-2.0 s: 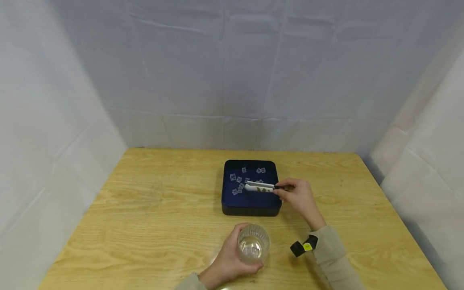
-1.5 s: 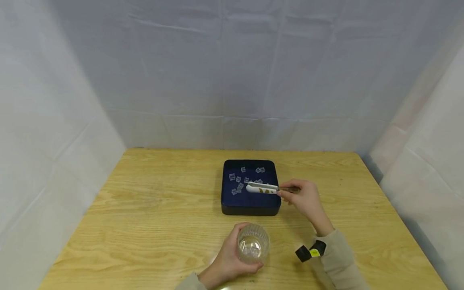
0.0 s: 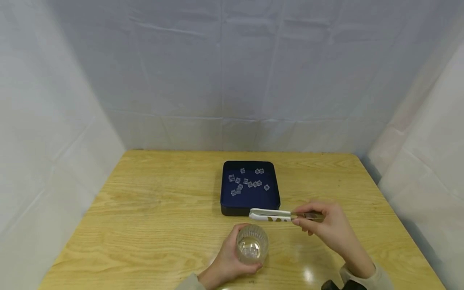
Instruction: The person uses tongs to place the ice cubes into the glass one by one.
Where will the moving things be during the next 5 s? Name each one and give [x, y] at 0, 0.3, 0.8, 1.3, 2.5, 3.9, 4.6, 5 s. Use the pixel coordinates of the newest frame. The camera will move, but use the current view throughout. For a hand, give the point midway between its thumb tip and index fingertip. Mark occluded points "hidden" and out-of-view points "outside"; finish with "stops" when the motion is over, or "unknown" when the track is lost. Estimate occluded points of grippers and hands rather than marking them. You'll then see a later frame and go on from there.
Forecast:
white-tipped metal tongs: [284, 216] [284, 226] [283, 239] [283, 240] [282, 223] [272, 192] [263, 189] [261, 190]
clear ice cube: [252, 213] [250, 225] [249, 238] hidden hidden hidden hidden hidden
right hand: [284, 214] [285, 225] [283, 236] [283, 238] [281, 222] [271, 192] [263, 189] [260, 189]

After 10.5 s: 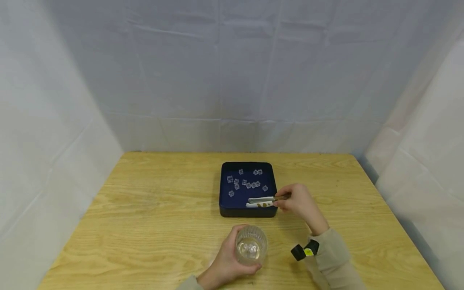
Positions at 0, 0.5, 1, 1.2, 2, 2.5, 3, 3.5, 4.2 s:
white-tipped metal tongs: [268, 201] [269, 201] [269, 201] [270, 201] [277, 192] [284, 197] [291, 224] [288, 239] [287, 238]
clear ice cube: [251, 206] [251, 206] [251, 205] [251, 205] [251, 191] [252, 195] [253, 223] [251, 240] hidden
right hand: [267, 199] [266, 198] [267, 200] [268, 199] [276, 190] [284, 195] [290, 221] [287, 235] [286, 234]

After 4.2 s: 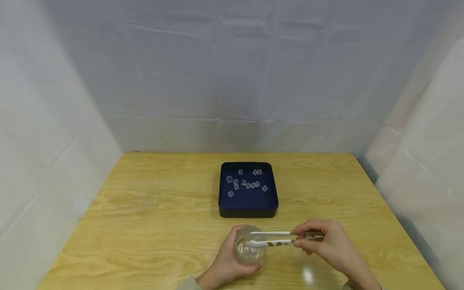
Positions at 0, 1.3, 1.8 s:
white-tipped metal tongs: [286, 238] [281, 203] [270, 192]
right hand: [285, 234] [279, 202] [269, 192]

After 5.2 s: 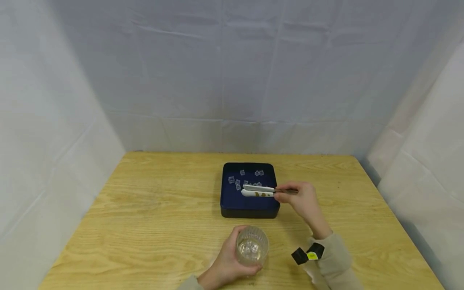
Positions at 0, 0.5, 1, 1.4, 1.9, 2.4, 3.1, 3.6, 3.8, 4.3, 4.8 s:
white-tipped metal tongs: [269, 192] [273, 201] [280, 214] [284, 230] [286, 241] [287, 242] [286, 240] [287, 227] [286, 219] [285, 200] [281, 191]
clear ice cube: [244, 190] [244, 198] [248, 212] [250, 229] [251, 240] hidden hidden hidden hidden hidden hidden
right hand: [267, 190] [271, 199] [279, 213] [282, 228] [285, 240] [285, 240] [284, 237] [285, 225] [285, 217] [283, 200] [279, 191]

